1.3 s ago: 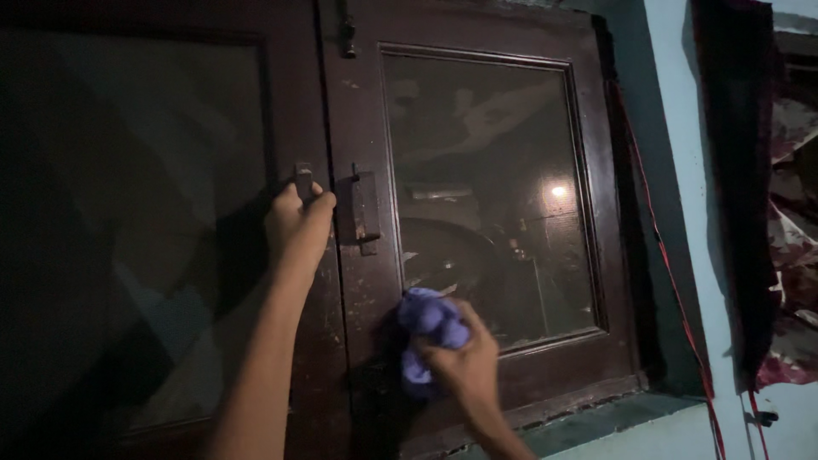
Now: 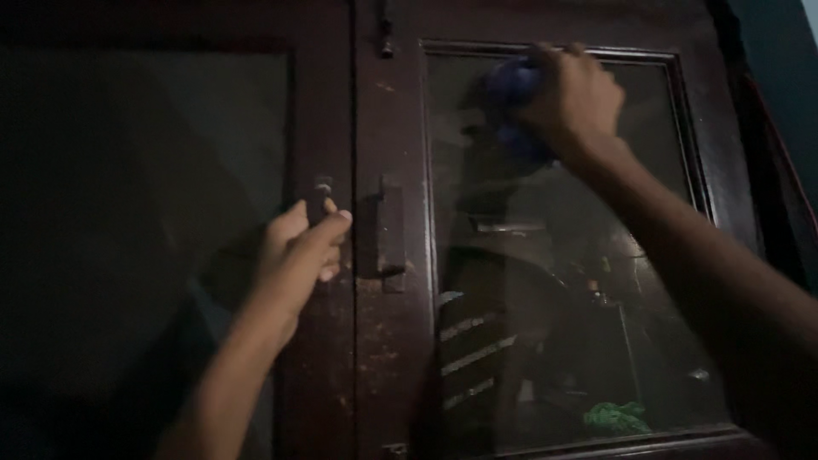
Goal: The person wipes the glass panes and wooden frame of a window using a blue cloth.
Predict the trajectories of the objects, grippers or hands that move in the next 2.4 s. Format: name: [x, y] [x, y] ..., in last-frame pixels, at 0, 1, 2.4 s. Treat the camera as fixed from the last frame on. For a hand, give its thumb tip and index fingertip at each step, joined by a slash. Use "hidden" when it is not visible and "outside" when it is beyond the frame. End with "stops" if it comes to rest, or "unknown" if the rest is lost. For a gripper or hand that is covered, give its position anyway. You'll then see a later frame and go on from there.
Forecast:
blue cloth: [518, 106] [673, 176] [714, 296]
left hand: [345, 216]/[340, 222] [379, 236]/[345, 230] [342, 204]/[338, 228]
right hand: [517, 113]/[533, 53] [662, 187]/[692, 133] [710, 297]/[736, 251]

